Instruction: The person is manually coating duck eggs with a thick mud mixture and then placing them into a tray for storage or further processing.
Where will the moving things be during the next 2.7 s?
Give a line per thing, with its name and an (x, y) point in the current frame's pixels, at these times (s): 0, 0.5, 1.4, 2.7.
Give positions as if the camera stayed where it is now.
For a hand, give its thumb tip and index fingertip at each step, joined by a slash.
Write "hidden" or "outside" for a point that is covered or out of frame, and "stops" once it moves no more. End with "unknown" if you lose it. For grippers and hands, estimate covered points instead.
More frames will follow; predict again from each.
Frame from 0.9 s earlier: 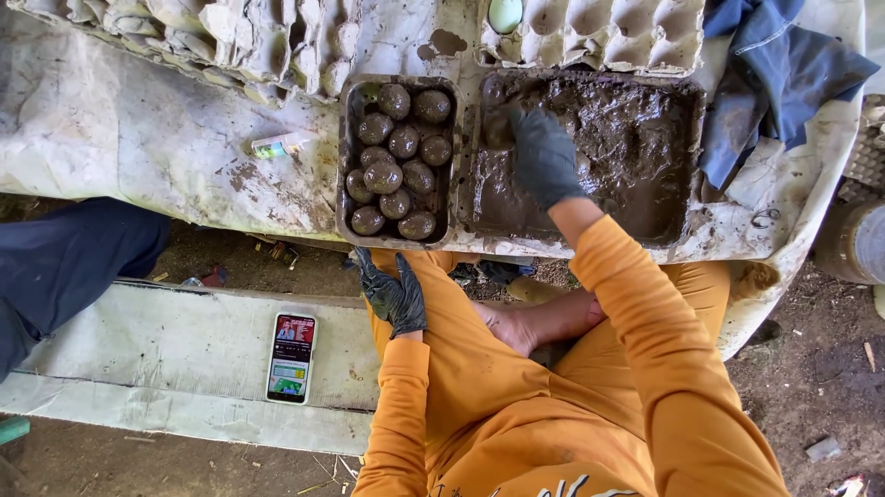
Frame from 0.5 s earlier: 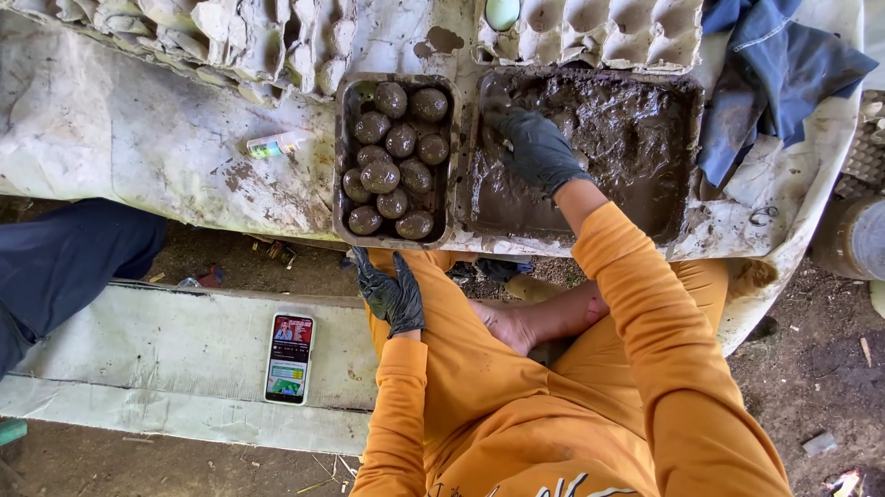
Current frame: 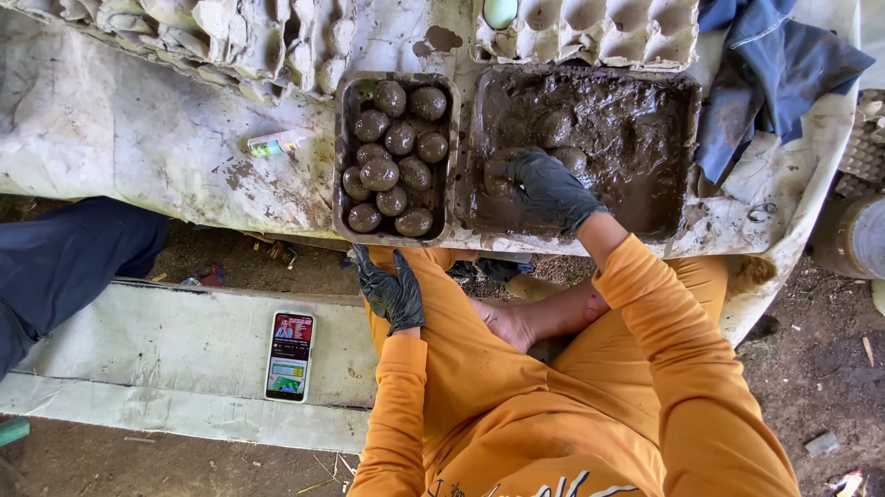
mud-coated duck egg: (501, 175) (520, 195) (504, 196) (424, 125)
right hand: (503, 188)/(487, 165) (520, 209)/(511, 197) (500, 217)/(495, 202) (418, 128)/(412, 96)

